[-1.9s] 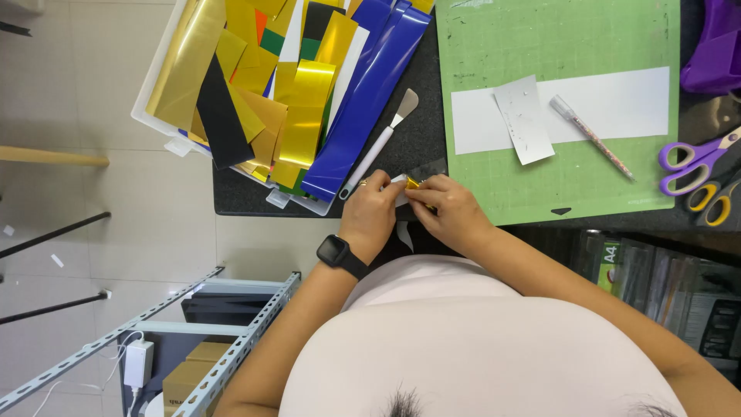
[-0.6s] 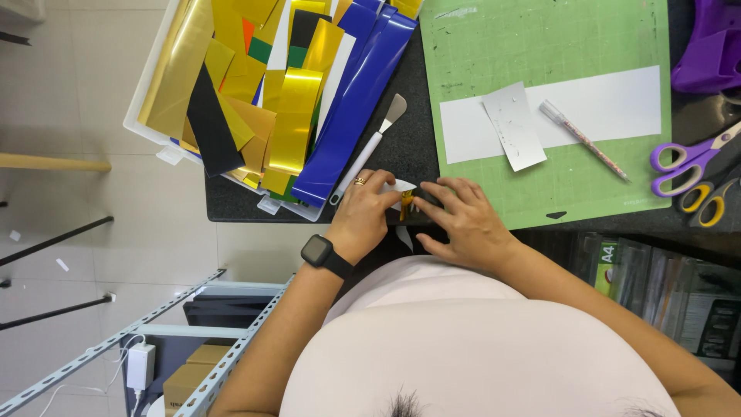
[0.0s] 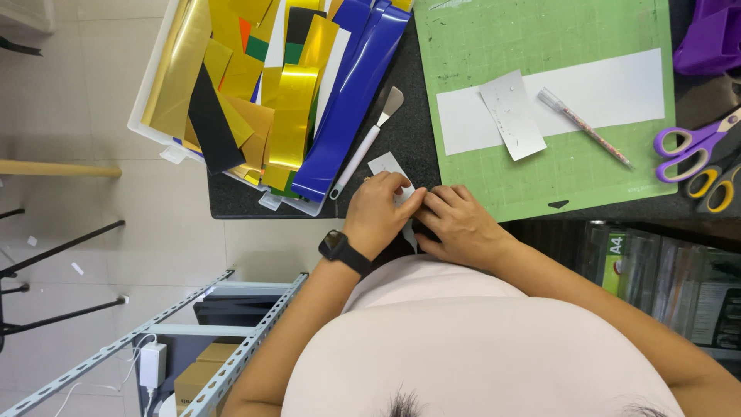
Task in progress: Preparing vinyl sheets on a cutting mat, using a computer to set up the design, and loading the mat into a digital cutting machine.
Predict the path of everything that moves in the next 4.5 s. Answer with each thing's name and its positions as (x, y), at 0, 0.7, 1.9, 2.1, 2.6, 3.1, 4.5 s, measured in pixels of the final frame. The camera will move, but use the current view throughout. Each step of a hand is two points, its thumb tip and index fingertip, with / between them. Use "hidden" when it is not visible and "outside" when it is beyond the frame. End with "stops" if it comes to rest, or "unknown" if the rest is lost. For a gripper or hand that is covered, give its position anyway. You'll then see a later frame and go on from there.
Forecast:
left hand: (421, 190)/(407, 188) (417, 186)/(414, 186) (402, 190)/(398, 191) (404, 190)/(398, 191) stops
right hand: (417, 234)/(416, 213) (416, 235)/(409, 211) (417, 223)/(413, 203) (421, 207)/(413, 193) (420, 204)/(415, 196) (422, 204)/(415, 197) (611, 145)/(617, 141)

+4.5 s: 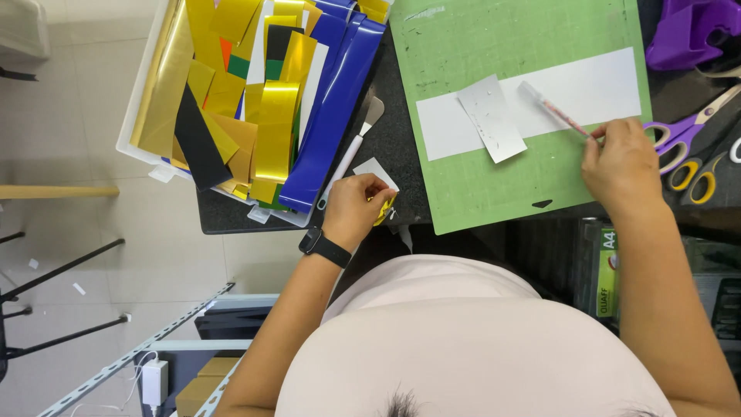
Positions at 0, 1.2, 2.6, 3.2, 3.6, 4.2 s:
glittery weeding pen: (564, 117) (430, 135) (431, 133) (436, 133) (467, 174) (458, 182)
left hand: (394, 192)/(387, 196) (389, 206)/(384, 202) (385, 197)/(384, 198) (382, 192)/(383, 188) stops
right hand: (592, 141)/(598, 137) (405, 168)/(410, 159) (402, 167)/(407, 159) (404, 167)/(408, 160) (421, 184)/(432, 177) (413, 188)/(422, 182)

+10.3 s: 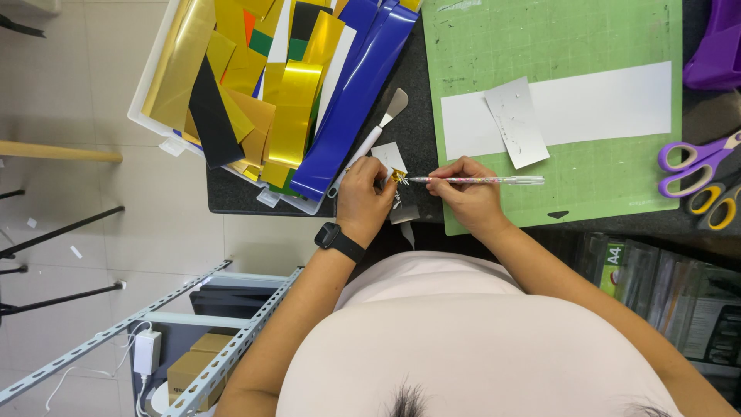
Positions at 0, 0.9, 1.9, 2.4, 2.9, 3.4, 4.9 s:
glittery weeding pen: (476, 180) (475, 179) (476, 181) (475, 181) (474, 178) (496, 160) (470, 179)
left hand: (388, 179)/(381, 180) (388, 180)/(382, 181) (389, 178)/(401, 168) (391, 179)/(400, 174) (398, 178)/(395, 175) (400, 177)/(393, 179) (389, 176)/(384, 178)
right hand: (427, 180)/(439, 178) (428, 175)/(438, 173) (429, 178)/(440, 176) (429, 177)/(439, 174) (428, 173)/(437, 169) (462, 159)/(462, 153) (423, 182)/(427, 176)

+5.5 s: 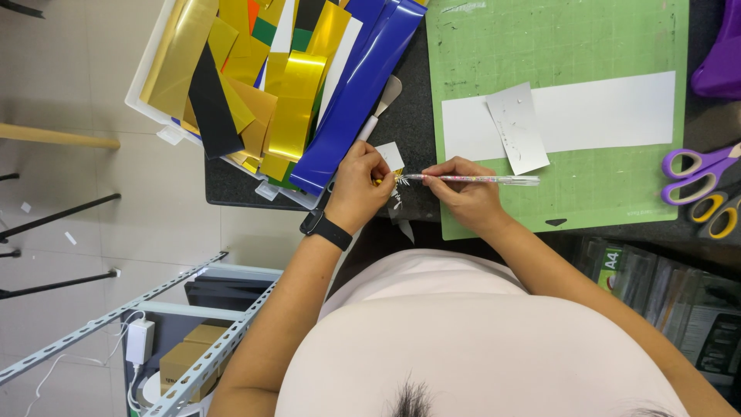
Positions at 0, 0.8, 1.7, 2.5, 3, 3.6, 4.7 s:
glittery weeding pen: (470, 178) (469, 180) (440, 131) (447, 145) (447, 145) (447, 145) hidden
small gold and white vinyl piece: (395, 176) (394, 175) (405, 162) (405, 168) (403, 168) (416, 176) hidden
left hand: (392, 174)/(387, 176) (386, 173)/(381, 176) (401, 174)/(400, 164) (404, 150)/(404, 148) (391, 177)/(396, 169) (394, 188)/(422, 153) outside
right hand: (425, 178)/(429, 172) (425, 179)/(430, 172) (440, 161)/(443, 133) (398, 213)/(393, 197) (399, 213)/(395, 200) (462, 303)/(463, 299) outside

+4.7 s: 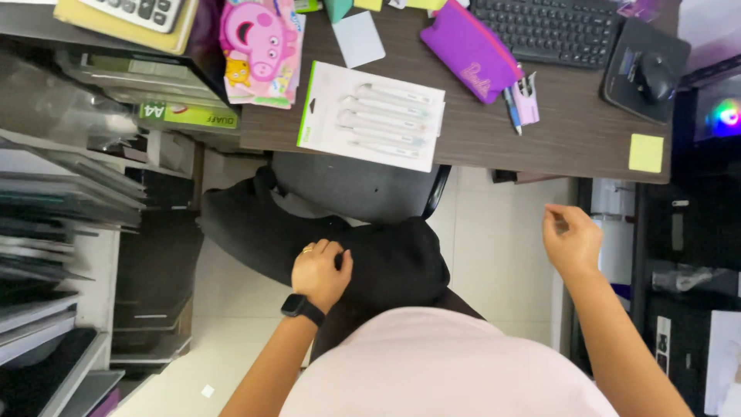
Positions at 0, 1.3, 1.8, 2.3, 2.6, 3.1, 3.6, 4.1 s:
black computer mouse: (654, 76) (668, 63) stops
left hand: (346, 252)/(340, 255) (312, 259)/(277, 274) (312, 256)/(279, 270) (313, 256)/(282, 270) stops
right hand: (549, 213)/(548, 209) (647, 65)/(673, 49) (641, 64)/(666, 50) (638, 64)/(664, 49) (640, 64)/(667, 47) (644, 71)/(663, 53) stops

